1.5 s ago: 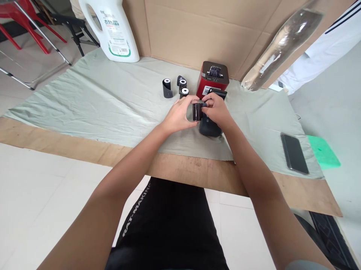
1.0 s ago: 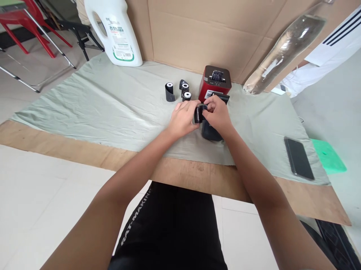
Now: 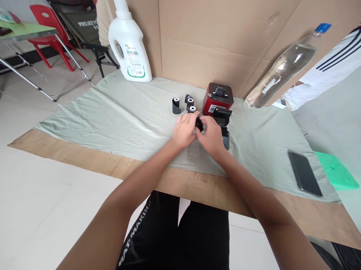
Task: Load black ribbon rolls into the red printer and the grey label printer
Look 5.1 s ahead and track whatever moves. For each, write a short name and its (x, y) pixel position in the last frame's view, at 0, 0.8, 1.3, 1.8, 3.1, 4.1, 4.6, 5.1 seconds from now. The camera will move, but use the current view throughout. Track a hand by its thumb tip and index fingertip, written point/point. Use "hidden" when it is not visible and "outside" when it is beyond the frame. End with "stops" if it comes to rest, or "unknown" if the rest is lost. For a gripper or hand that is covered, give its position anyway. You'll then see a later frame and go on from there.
black ribbon roll: (199, 124) (197, 121) (183, 114) (166, 97) hidden (165, 103) stops
black ribbon roll: (177, 106) (177, 106) (177, 106) (177, 106) (178, 103) (219, 124) (219, 126) (219, 127)
left hand: (194, 127)/(200, 114) (197, 125)/(198, 111) (186, 117)/(183, 107) (168, 92)/(164, 96) (178, 106)/(178, 101) (212, 125)/(211, 126) (208, 147)/(220, 142) (212, 147)/(221, 141)
right hand: (198, 128)/(198, 122) (199, 125)/(195, 126) (184, 144)/(180, 146) (175, 155)/(174, 159) (174, 154)/(174, 158) (226, 126)/(222, 122) (224, 125)/(219, 121) (223, 129)/(220, 126)

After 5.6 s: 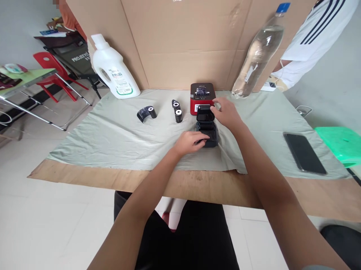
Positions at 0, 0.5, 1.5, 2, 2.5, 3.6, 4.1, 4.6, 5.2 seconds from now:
grey label printer: (207, 134) (207, 135) (206, 133) (206, 134) (206, 135) (206, 147) (206, 149) (208, 149) (209, 149)
left hand: (204, 140)/(210, 139) (201, 127)/(202, 117) (194, 131)/(196, 115) (196, 129)/(197, 119) (198, 128)/(198, 120) (195, 147)/(197, 136) (194, 150)/(198, 137) (195, 150)/(199, 136) (195, 153)/(196, 141)
right hand: (213, 107)/(211, 103) (213, 125)/(208, 119) (214, 126)/(213, 121) (214, 126)/(211, 119) (213, 126)/(210, 119) (215, 137)/(211, 131) (214, 141)/(213, 131) (215, 143)/(214, 131) (217, 142)/(220, 131)

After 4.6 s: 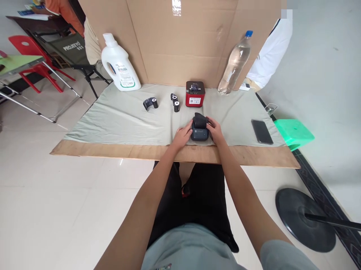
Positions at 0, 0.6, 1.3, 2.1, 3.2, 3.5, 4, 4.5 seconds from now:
grey label printer: (200, 130) (201, 131) (197, 122) stops
left hand: (191, 130)/(194, 120) (190, 133)/(191, 126) (194, 140)/(196, 133) (187, 116)/(186, 120) (184, 125)/(188, 121) (183, 123)/(189, 122) (185, 122)/(190, 117) (188, 125)/(196, 125)
right hand: (205, 123)/(204, 117) (206, 123)/(208, 117) (202, 114)/(202, 109) (199, 114)/(197, 112) (201, 111)/(199, 112) (201, 111)/(199, 112) (209, 113)/(204, 116) (206, 110)/(200, 111)

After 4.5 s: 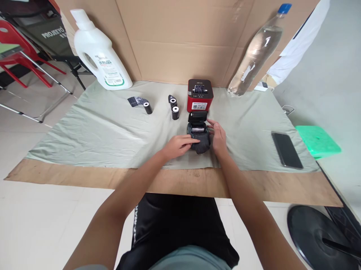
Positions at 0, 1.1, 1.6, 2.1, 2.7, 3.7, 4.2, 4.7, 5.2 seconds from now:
black ribbon roll: (198, 130) (200, 133) (199, 134) (200, 122) (184, 122) (183, 120) (184, 119) (177, 119) (148, 111)
left hand: (190, 143)/(200, 142) (187, 138)/(193, 128) (187, 140)/(193, 128) (183, 126)/(188, 124) (179, 123)/(182, 119) (180, 123)/(178, 119) (186, 130)/(179, 116) (178, 123)/(174, 117) (150, 113)/(149, 110)
right hand: (215, 123)/(206, 121) (206, 136)/(203, 129) (203, 136)/(202, 133) (205, 126)/(204, 122) (186, 122)/(186, 123) (187, 121)/(182, 116) (187, 117)/(184, 115) (179, 116)/(180, 117) (136, 198)/(135, 192)

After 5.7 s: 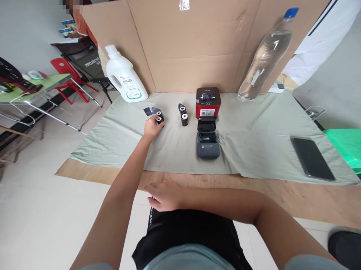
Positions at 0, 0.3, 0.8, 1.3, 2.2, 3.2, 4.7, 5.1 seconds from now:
black ribbon roll: (183, 110) (183, 110) (181, 111) (188, 115) (208, 132) (206, 136) hidden hidden
left hand: (162, 124)/(160, 120) (162, 108)/(161, 108) (182, 111)/(182, 109) (185, 122)/(184, 114) (197, 134)/(201, 131) (211, 150)/(218, 150) (201, 137)/(199, 129) (198, 137)/(199, 129)
right hand: (148, 200)/(147, 194) (148, 200)/(148, 195) (149, 200)/(148, 197) (174, 160)/(173, 162) (213, 135)/(213, 130) (212, 131)/(214, 126) (213, 138)/(209, 129) (208, 143)/(219, 129)

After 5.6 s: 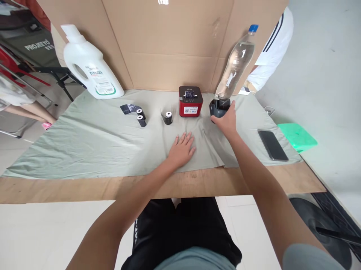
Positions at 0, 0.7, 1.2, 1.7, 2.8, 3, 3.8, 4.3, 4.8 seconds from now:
red printer: (191, 101) (191, 101) (194, 107) (194, 134) stops
thin black ribbon roll: hidden hidden hidden hidden (192, 122) (192, 123) (191, 130) (149, 120) (153, 130)
left hand: (194, 148)/(195, 138) (185, 111)/(181, 100) (183, 125)/(184, 105) (179, 157)/(178, 134) (183, 132)/(185, 128) (187, 130)/(187, 131) (179, 135)/(175, 140) (148, 114)/(146, 117) (156, 121)/(150, 123)
right hand: (211, 118)/(232, 100) (194, 106)/(200, 98) (194, 120)/(203, 103) (195, 149)/(204, 131) (198, 121)/(197, 123) (200, 121)/(202, 127) (196, 131)/(193, 131) (151, 145)/(142, 140) (124, 205)/(120, 202)

